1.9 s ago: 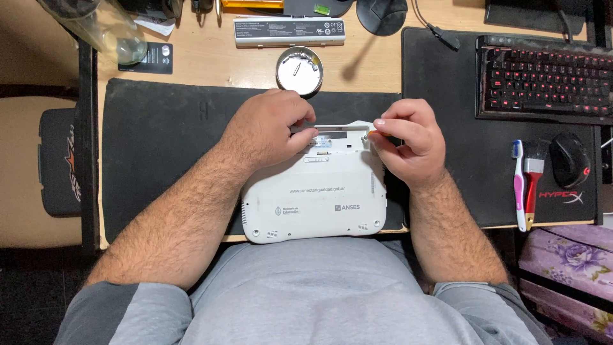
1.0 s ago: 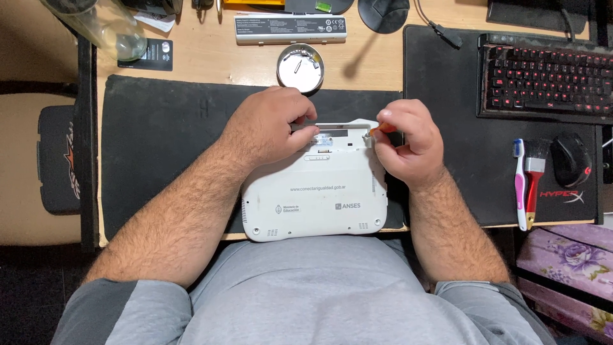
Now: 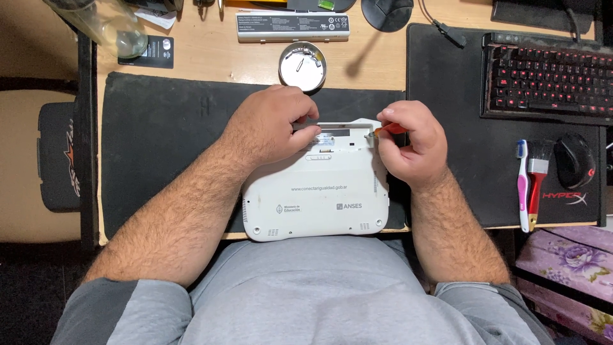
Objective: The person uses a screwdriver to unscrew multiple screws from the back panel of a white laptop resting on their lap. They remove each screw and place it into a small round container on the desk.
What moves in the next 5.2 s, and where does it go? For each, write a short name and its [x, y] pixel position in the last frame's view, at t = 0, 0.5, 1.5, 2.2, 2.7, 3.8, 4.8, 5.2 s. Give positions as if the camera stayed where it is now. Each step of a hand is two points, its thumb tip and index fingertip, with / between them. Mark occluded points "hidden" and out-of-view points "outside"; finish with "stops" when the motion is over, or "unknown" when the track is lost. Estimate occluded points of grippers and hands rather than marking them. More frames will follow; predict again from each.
orange-red screwdriver: [390, 129] [391, 134] [387, 125] [344, 65] [332, 68] [328, 60] [370, 58] [368, 118]
metal tweezers: hidden [325, 141] [289, 71] [277, 79] [274, 81] [274, 82] hidden hidden
left hand: [315, 127]/[314, 118] [340, 148]/[335, 129] [289, 77]/[296, 71] [287, 83]/[289, 77] [286, 85]/[287, 82] [288, 87]/[287, 82] [303, 88]/[293, 68] [300, 112]/[310, 101]
right hand: [383, 128]/[382, 113] [384, 136]/[408, 122] [378, 124]/[395, 116] [342, 70]/[340, 61] [332, 76]/[326, 64] [330, 66]/[322, 59] [370, 56]/[376, 43] [357, 127]/[370, 103]

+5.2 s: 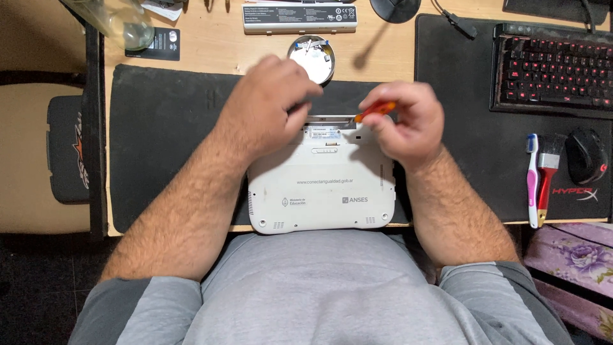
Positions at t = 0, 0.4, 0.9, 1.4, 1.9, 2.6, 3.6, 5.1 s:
orange-red screwdriver: [375, 110] [359, 124] [357, 127] [349, 129] [356, 126] [349, 127] [354, 121] [349, 128]
left hand: [307, 104]/[317, 93] [316, 121]/[321, 120] [317, 122]/[321, 119] [318, 122]/[321, 119] [321, 124]/[320, 120] stops
right hand: [365, 119]/[378, 95] [347, 122]/[350, 112] [347, 125]/[349, 116] [366, 131]/[347, 123] [365, 119]/[354, 118] [350, 127]/[347, 121] [345, 128]/[351, 110] [347, 125]/[344, 116]

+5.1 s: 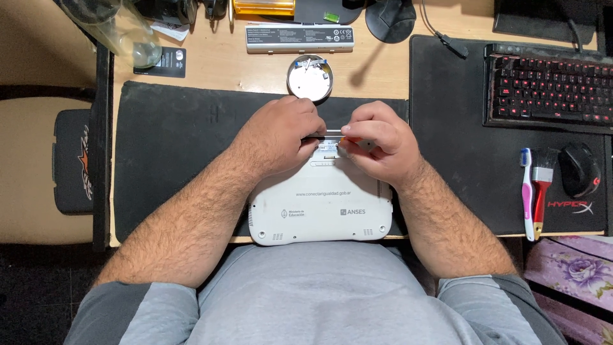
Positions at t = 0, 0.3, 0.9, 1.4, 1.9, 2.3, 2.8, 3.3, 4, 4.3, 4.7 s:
orange-red screwdriver: [346, 142] [347, 141] [365, 136] [358, 138] [364, 137] [367, 133] [370, 129] [359, 131] [278, 136] [276, 137] [272, 144]
metal tweezers: [314, 138] [315, 138] [319, 141] [319, 141] [323, 144] [308, 116] [291, 84] [279, 97] hidden hidden hidden
left hand: [319, 139]/[320, 133] [319, 140]/[318, 134] [323, 143]/[321, 135] [325, 143]/[321, 135] [333, 147]/[327, 136] [324, 118]/[312, 124] [296, 87]/[299, 80] [289, 98]/[291, 99] [267, 128]/[268, 126] [265, 128]/[266, 127] [272, 150]/[273, 143]
right hand: [345, 138]/[342, 130] [346, 140]/[338, 130] [361, 135]/[359, 124] [356, 135]/[347, 129] [361, 137]/[364, 132] [365, 135]/[374, 130] [368, 128]/[372, 122] [354, 135]/[361, 121] [274, 138]/[265, 128] [273, 140]/[262, 130] [269, 145]/[253, 129]

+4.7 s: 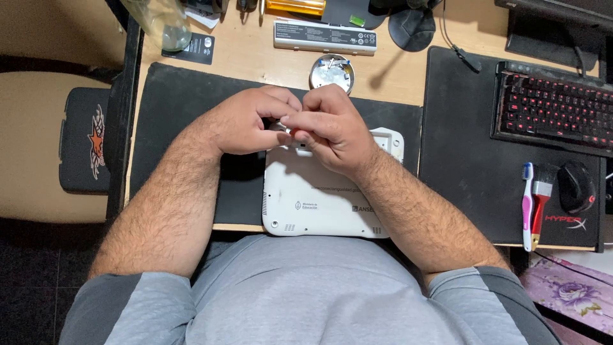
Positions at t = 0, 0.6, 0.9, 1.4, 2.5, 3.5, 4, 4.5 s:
left hand: [295, 142]/[296, 135] [299, 141]/[291, 129] [295, 144]/[298, 130] [299, 144]/[287, 127] [295, 142]/[292, 129] [286, 136]/[285, 124] [280, 131]/[282, 125] [280, 131]/[280, 126]
right hand: [297, 135]/[282, 118] [291, 139]/[271, 121] [291, 143]/[275, 123] [286, 147]/[278, 137] [291, 142]/[277, 118] [292, 133]/[279, 117] [308, 125]/[289, 113] [306, 126]/[284, 114]

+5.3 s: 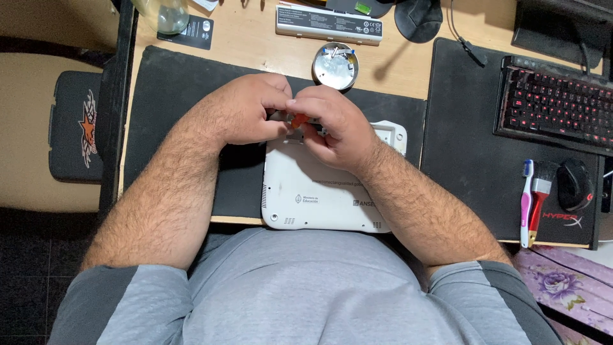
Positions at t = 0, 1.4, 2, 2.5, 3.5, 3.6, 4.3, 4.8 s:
orange-red screwdriver: [300, 120] [300, 122] [303, 119] [310, 112] [310, 113] [313, 111] [405, 85] [426, 102]
metal tweezers: [278, 116] hidden [279, 114] [273, 111] [273, 112] [277, 114] [302, 86] [318, 68]
left hand: [290, 130]/[290, 123] [301, 131]/[291, 116] [291, 132]/[287, 115] [280, 121]/[286, 115] [284, 125]/[288, 116] [287, 128]/[289, 116] [299, 96]/[299, 98] [326, 71]/[325, 71]
right hand: [297, 121]/[282, 104] [293, 123]/[281, 105] [291, 126]/[283, 104] [306, 118]/[298, 97] [307, 117]/[296, 98] [310, 115]/[303, 98] [405, 87]/[420, 69] [420, 98]/[435, 80]

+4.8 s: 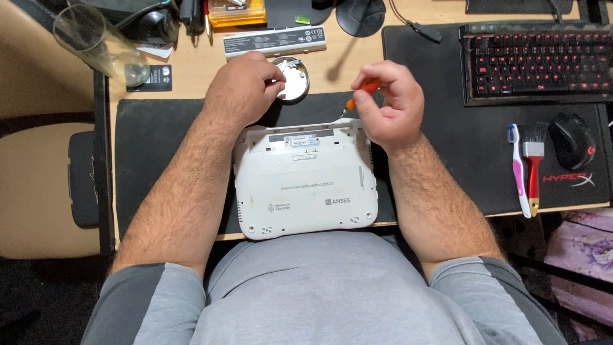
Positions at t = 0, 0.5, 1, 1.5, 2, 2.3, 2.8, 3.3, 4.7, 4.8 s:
orange-red screwdriver: [364, 93] [347, 111] [331, 120] [328, 126] [340, 117] [341, 119] [341, 124] hidden [343, 119] [332, 119]
metal tweezers: [273, 82] [263, 98] [267, 107] [271, 116] [276, 126] [294, 129] [323, 119] [323, 124] hidden hidden
left hand: [280, 84]/[281, 84] [269, 100]/[274, 99] [273, 115]/[276, 117] [276, 122]/[280, 125] [285, 128]/[288, 128] [307, 134]/[307, 125] [335, 128]/[336, 118] [340, 130]/[332, 130] [306, 124]/[306, 126] [305, 123]/[307, 125]
right hand: [359, 90]/[364, 71] [340, 111]/[342, 101] [327, 118]/[329, 115] [321, 136]/[324, 119] [339, 121]/[349, 110] [335, 133]/[331, 135] [337, 125]/[338, 120] [335, 141]/[333, 132] [332, 129]/[333, 120] [338, 122]/[330, 118]

